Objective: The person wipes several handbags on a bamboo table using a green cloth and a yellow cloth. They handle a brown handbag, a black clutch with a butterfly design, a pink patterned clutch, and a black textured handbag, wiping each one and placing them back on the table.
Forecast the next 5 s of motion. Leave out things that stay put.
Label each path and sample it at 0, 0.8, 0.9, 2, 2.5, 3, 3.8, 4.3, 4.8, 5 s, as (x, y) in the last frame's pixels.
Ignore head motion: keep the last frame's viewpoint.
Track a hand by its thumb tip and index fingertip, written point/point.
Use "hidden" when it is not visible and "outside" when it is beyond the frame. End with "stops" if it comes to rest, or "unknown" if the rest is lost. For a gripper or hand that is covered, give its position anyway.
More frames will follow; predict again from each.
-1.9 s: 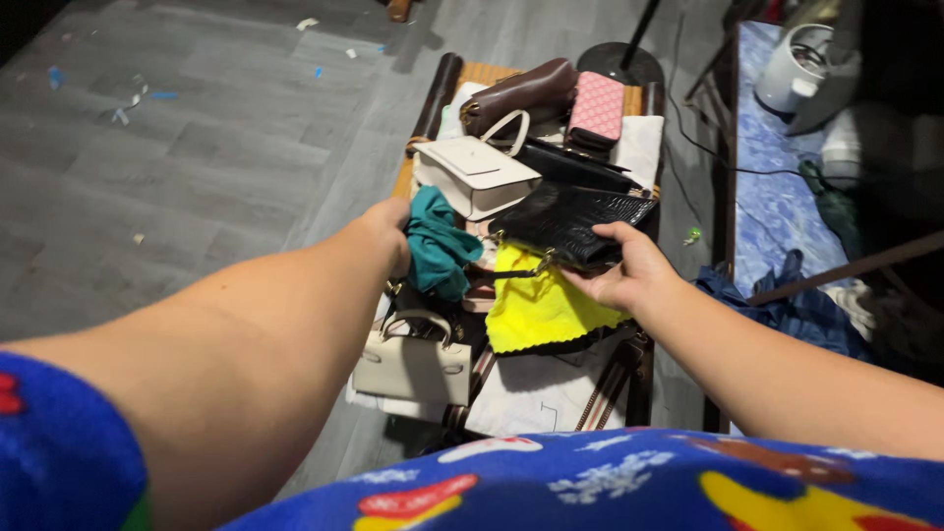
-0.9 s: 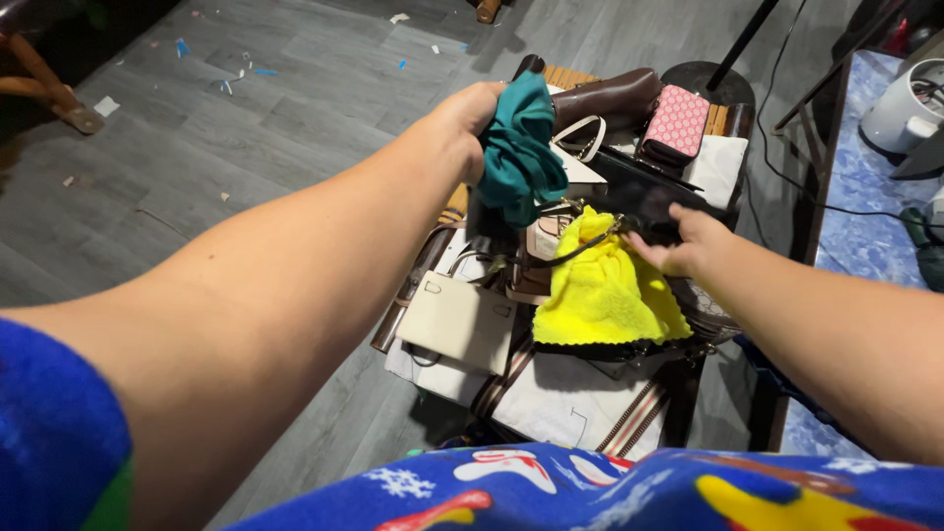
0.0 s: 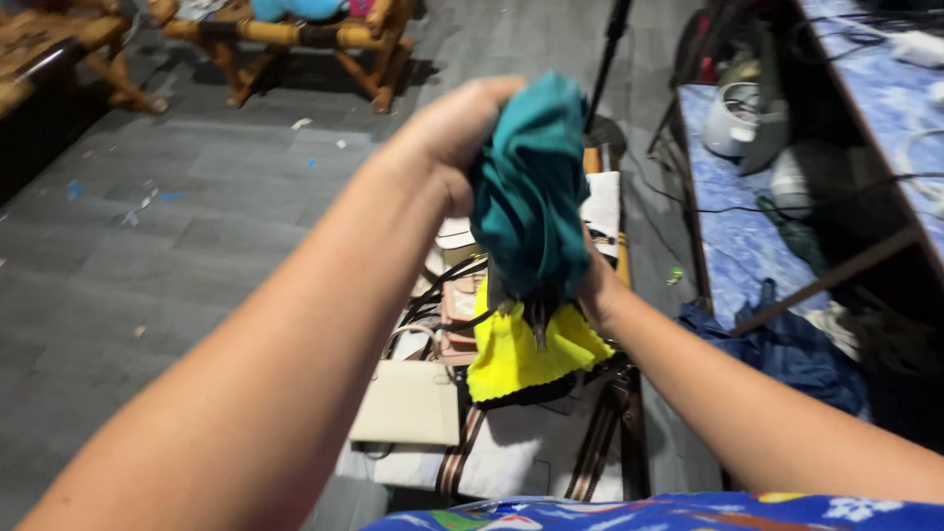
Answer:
green cloth: (534, 184) (587, 190) (604, 198) (515, 115) (531, 127) (515, 168) (534, 167) (512, 251) (588, 218) (616, 211)
black textured handbag with gold clasp: (528, 302) (591, 299) (591, 302) (556, 236) (558, 231) (585, 233) (557, 245) (556, 253) (534, 241) (507, 208)
left hand: (544, 95)/(548, 124) (595, 117)/(604, 134) (612, 116)/(617, 135) (563, 122)/(560, 98) (560, 136)/(563, 134) (589, 183)/(594, 163) (534, 149)/(538, 138) (518, 186)/(516, 176) (631, 204)/(616, 188) (624, 214)/(623, 182)
right hand: (545, 211)/(522, 200) (572, 323)/(652, 247) (563, 319)/(659, 245) (574, 234)/(602, 204) (567, 240)/(593, 197) (569, 222)/(595, 198) (567, 246)/(593, 207) (544, 271)/(562, 226) (543, 242)/(551, 201) (565, 224)/(571, 204)

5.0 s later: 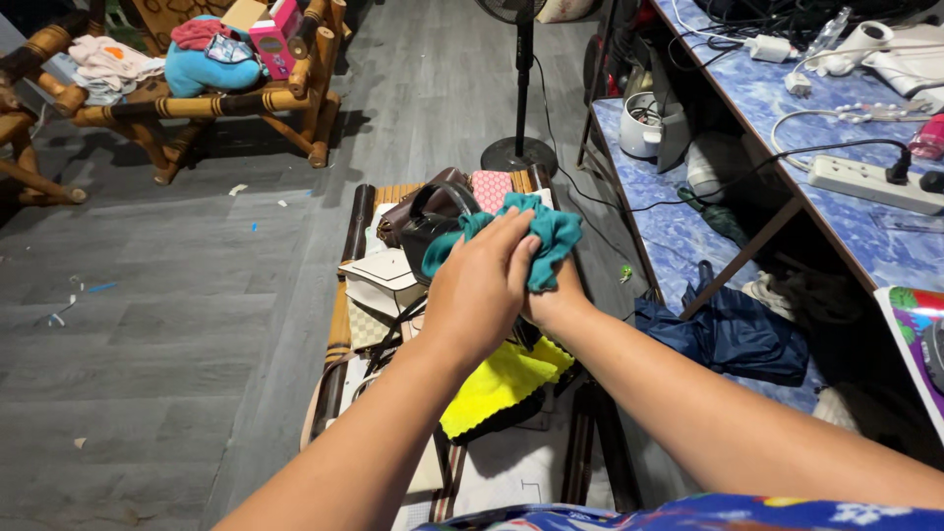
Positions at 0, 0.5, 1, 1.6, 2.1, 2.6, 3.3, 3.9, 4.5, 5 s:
green cloth: (531, 236) (386, 245) (468, 228) (452, 261) (411, 281) (394, 250) (398, 295) (384, 322) (382, 327) (369, 313)
black textured handbag with gold clasp: (443, 248) (487, 269) (493, 273) (489, 289) (457, 294) (470, 288) (470, 296) (460, 305) (461, 310) (466, 302)
left hand: (536, 237)/(532, 210) (342, 207)/(382, 209) (482, 223)/(452, 209) (471, 250)/(453, 223) (411, 206)/(425, 198) (394, 225)/(370, 175) (408, 254)/(391, 243) (390, 291)/(387, 279) (392, 257)/(409, 282) (379, 253)/(391, 258)
right hand: (498, 254)/(500, 235) (500, 275)/(540, 205) (469, 288)/(510, 194) (475, 302)/(498, 205) (462, 336)/(462, 226) (486, 308)/(496, 206) (487, 309)/(497, 215) (488, 315)/(481, 223) (500, 310)/(488, 220) (513, 294)/(508, 207)

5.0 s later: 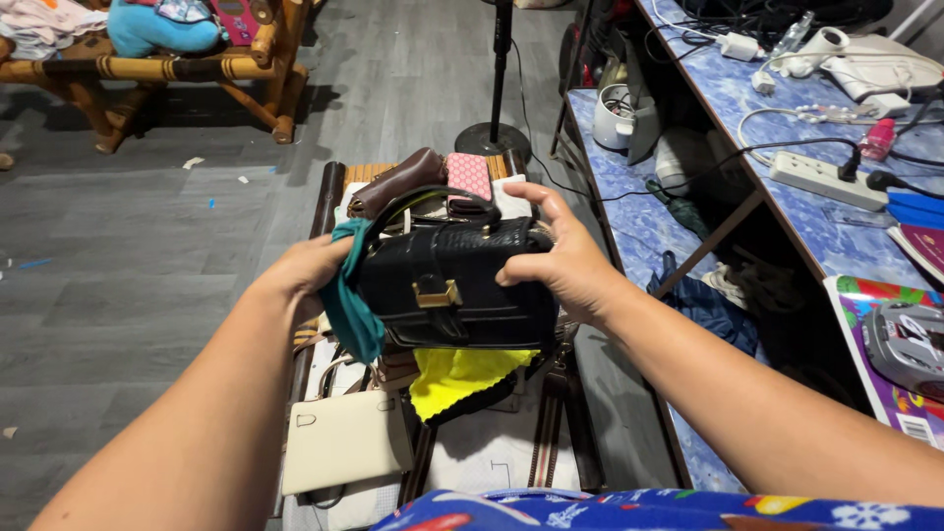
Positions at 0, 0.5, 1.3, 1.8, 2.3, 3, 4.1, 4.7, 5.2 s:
green cloth: (350, 295) (368, 229) (394, 240) (344, 243) (489, 227) (499, 238) (467, 283) (338, 269) (342, 142)
black textured handbag with gold clasp: (453, 286) (475, 274) (472, 280) (469, 286) (437, 258) (440, 215) (493, 256) (465, 251) (401, 234)
left hand: (363, 233)/(374, 240) (449, 224)/(436, 198) (433, 248)/(405, 216) (318, 212)/(317, 212) (516, 261)/(499, 216) (500, 268)/(498, 229) (456, 245)/(455, 233) (315, 196)/(353, 229) (389, 200)/(338, 170)
right hand: (505, 278)/(502, 190) (497, 242)/(488, 235) (494, 226)/(487, 230) (509, 233)/(506, 240) (529, 190)/(522, 216) (565, 176)/(519, 197) (552, 194)/(540, 213) (566, 190)/(527, 213) (494, 198)/(492, 235)

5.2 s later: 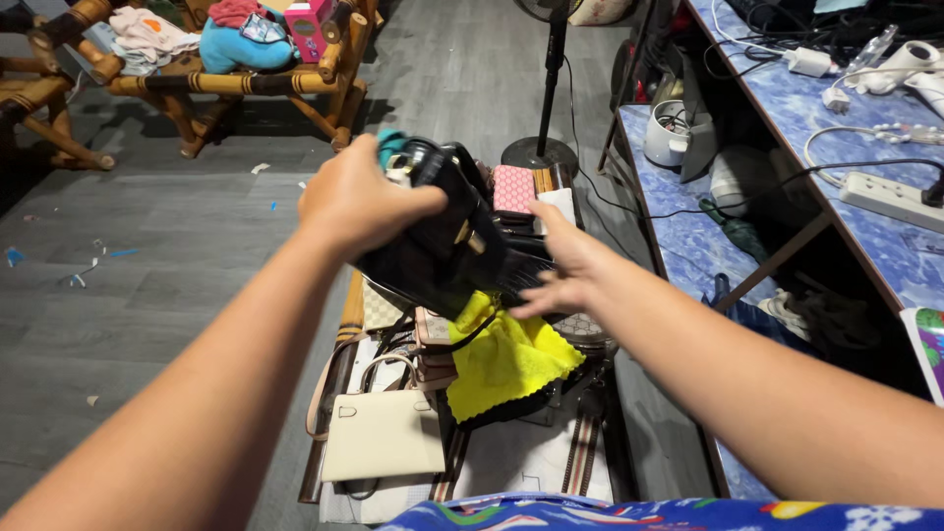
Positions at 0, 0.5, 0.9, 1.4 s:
green cloth: (389, 145) (415, 227) (458, 197) (485, 183)
black textured handbag with gold clasp: (440, 233) (485, 240) (440, 184) (428, 177)
left hand: (430, 200)/(384, 171) (492, 267)/(467, 216) (513, 233)/(506, 186) (476, 191)/(497, 158)
right hand: (533, 203)/(529, 240) (487, 180)/(466, 205) (525, 165)/(498, 184) (538, 163)/(492, 178)

